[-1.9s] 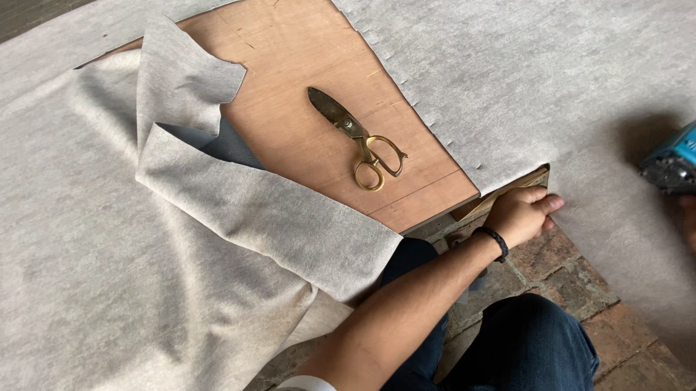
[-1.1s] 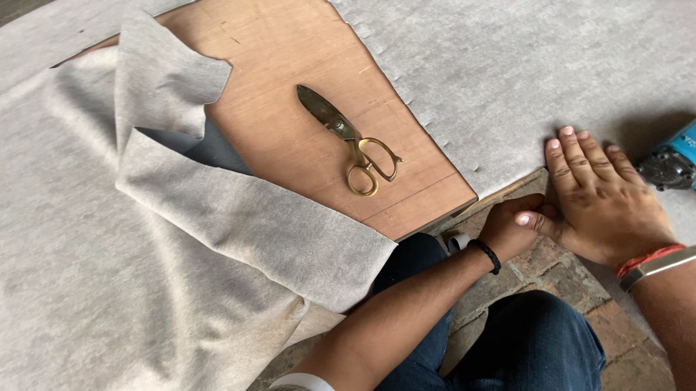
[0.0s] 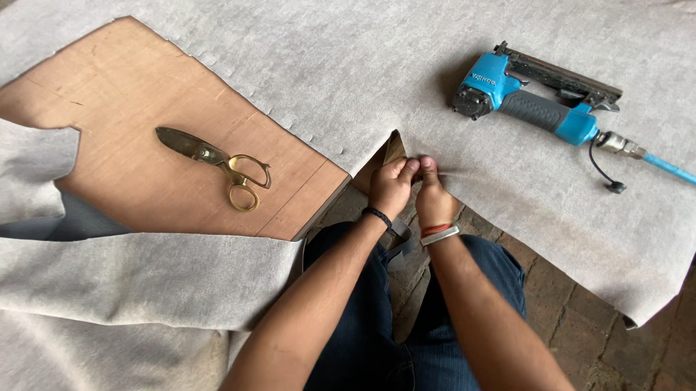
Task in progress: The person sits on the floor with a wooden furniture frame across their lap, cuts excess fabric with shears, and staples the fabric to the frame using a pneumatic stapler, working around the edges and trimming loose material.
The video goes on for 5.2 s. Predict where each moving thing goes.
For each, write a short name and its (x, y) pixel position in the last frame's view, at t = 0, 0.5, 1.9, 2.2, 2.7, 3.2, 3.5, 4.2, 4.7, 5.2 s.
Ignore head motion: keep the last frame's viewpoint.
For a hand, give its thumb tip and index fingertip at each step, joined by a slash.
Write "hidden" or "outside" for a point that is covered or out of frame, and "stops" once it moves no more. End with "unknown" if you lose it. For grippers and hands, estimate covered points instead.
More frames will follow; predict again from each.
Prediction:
blue pneumatic stapler: (533, 96) (533, 96) (504, 272) (430, 247) (421, 217) (425, 210) (476, 290) (479, 331) stops
left hand: (417, 165)/(420, 172) (415, 157)/(427, 110) (432, 139)/(450, 117) (430, 139)/(447, 116) (426, 137)/(444, 115) (420, 134)/(443, 117) (418, 155)/(441, 121) (617, 247)/(654, 225) (638, 323)/(629, 321) (638, 342)/(618, 324)
right hand: (427, 155)/(422, 161) (416, 153)/(418, 154) (481, 277)/(487, 261) (451, 243)/(443, 259) (442, 210)/(426, 199) (439, 198)/(429, 198) (474, 287)/(464, 288) (533, 364)/(552, 334) (597, 332)/(578, 329) (595, 337)/(593, 323)

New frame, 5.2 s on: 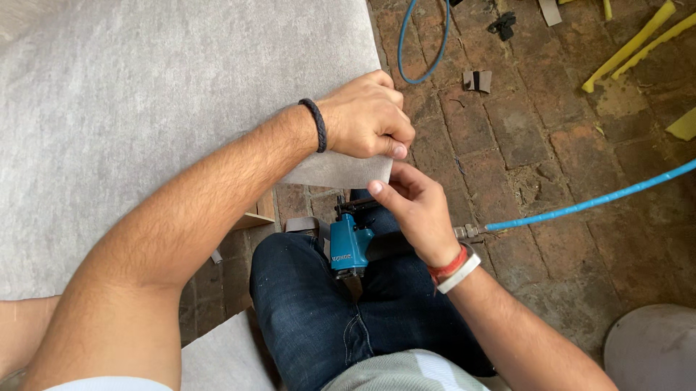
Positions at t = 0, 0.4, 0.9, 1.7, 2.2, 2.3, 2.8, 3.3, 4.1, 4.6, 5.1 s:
blue pneumatic stapler: (372, 237) (372, 237) (372, 237) (387, 219) (403, 194) (396, 197) (396, 195) (383, 200) (394, 211) (350, 219) (350, 219)
left hand: (405, 157)/(392, 155) (397, 167)/(389, 155) (387, 157)/(401, 86) (376, 152)/(380, 91) (370, 146)/(366, 89) (367, 139)/(363, 89) (377, 139)/(365, 87) (284, 114)/(280, 68) (231, 108)/(219, 70) (233, 106)/(219, 70) (266, 128)/(268, 86)
right hand: (378, 183)/(377, 172) (384, 174)/(377, 185) (378, 145)/(371, 146) (401, 233)/(395, 193) (427, 176)/(401, 176) (417, 177)/(392, 178) (403, 173)/(391, 177) (384, 184)/(385, 201) (399, 207)/(414, 186) (317, 204)/(321, 161) (295, 168)/(294, 167)

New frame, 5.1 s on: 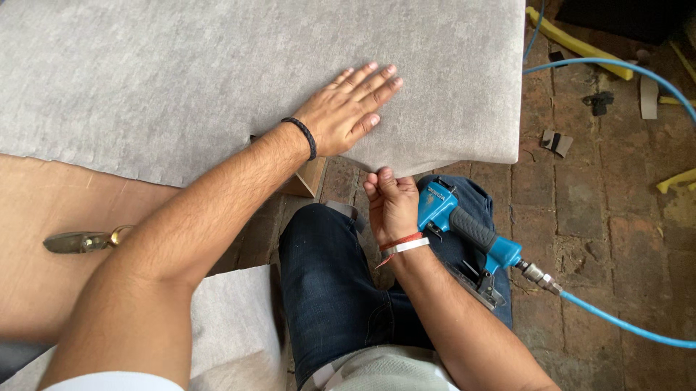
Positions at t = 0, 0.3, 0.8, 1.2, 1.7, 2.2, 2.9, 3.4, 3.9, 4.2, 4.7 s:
blue pneumatic stapler: (462, 234) (462, 234) (439, 231) (445, 244) (443, 228) (418, 208) (475, 227) (471, 223) (456, 220) (444, 218) (363, 207)
left hand: (381, 119)/(398, 82) (407, 164)/(442, 128) (416, 160)/(456, 136) (416, 139)/(457, 132) (411, 135)/(448, 128) (407, 137)/(443, 130) (445, 157)/(487, 124) (449, 142)/(485, 122) (446, 140)/(485, 122) (409, 135)/(438, 97) (346, 156)/(371, 108)
right hand: (387, 164)/(386, 164) (386, 165)/(385, 163) (425, 207)/(441, 185) (440, 245)/(449, 226) (452, 217)/(452, 231) (409, 205)/(412, 204) (459, 224)/(458, 224) (454, 220)/(450, 213) (444, 215)/(442, 217) (432, 212)/(427, 211) (369, 206)/(373, 213)

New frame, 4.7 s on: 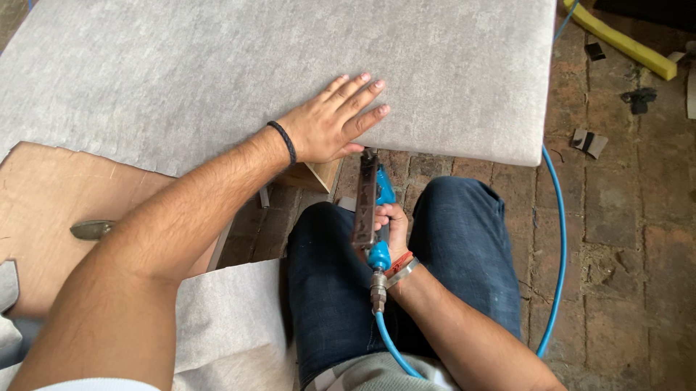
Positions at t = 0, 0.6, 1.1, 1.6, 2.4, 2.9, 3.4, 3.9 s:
blue pneumatic stapler: (373, 209) (369, 203) (370, 198) (344, 193) (374, 199) (386, 200) (394, 198) (384, 157)
left hand: (361, 154)/(388, 104) (363, 121)/(386, 102) (357, 131)/(382, 101) (319, 116)/(355, 99) (314, 86)/(336, 70) (318, 75)/(332, 65) (320, 78)/(334, 63) (323, 79)/(328, 56)
right hand: (383, 206)/(387, 213) (382, 199)/(384, 210) (379, 192)/(382, 200) (355, 182)/(360, 196) (379, 190)/(382, 195) (395, 190)/(400, 202) (396, 191)/(399, 202) (397, 176)/(376, 157)

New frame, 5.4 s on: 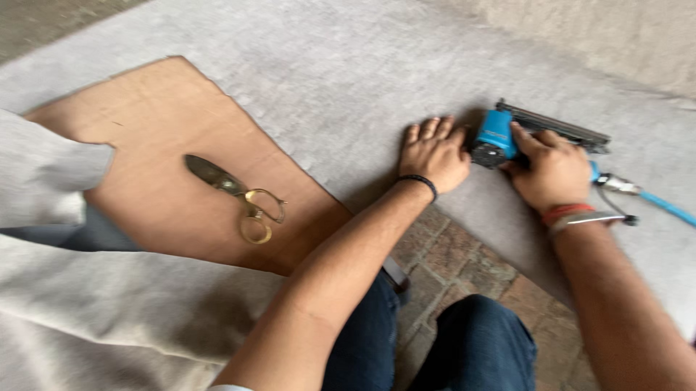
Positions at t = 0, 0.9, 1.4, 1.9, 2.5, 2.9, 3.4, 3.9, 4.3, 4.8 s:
blue pneumatic stapler: (533, 147) (518, 161) (605, 152) outside outside outside outside outside outside hidden
left hand: (460, 151)/(458, 127) (439, 156)/(448, 135) (429, 178)/(437, 159) (588, 291)/(568, 217) (554, 300)/(531, 228) (567, 254)/(529, 220) outside/(673, 354) outside outside outside
right hand: (500, 169)/(511, 124) (494, 185)/(499, 138) (551, 186)/(565, 151) (642, 331)/(653, 310) outside outside outside unknown

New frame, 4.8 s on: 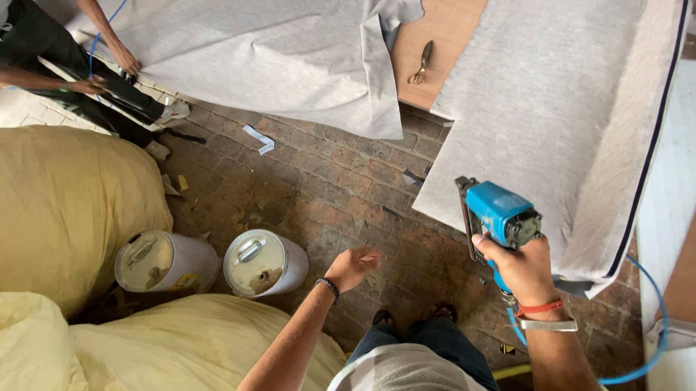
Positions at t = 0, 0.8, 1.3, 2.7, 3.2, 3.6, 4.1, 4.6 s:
blue pneumatic stapler: (498, 230) (492, 162) (486, 160) (495, 161) stops
left hand: (375, 264)/(378, 254) (406, 191)/(406, 191) (385, 178)/(383, 178) (373, 131)/(374, 138) (376, 152)/(380, 157) (375, 177)/(379, 185) (393, 177)/(396, 184) (399, 175)/(401, 183)
right hand: (479, 241)/(485, 240) (477, 181)/(488, 164) (455, 172)/(456, 173) (436, 118)/(467, 108) (428, 134)/(458, 118) (428, 131)/(458, 116) (425, 129)/(456, 113) (422, 130)/(452, 113)

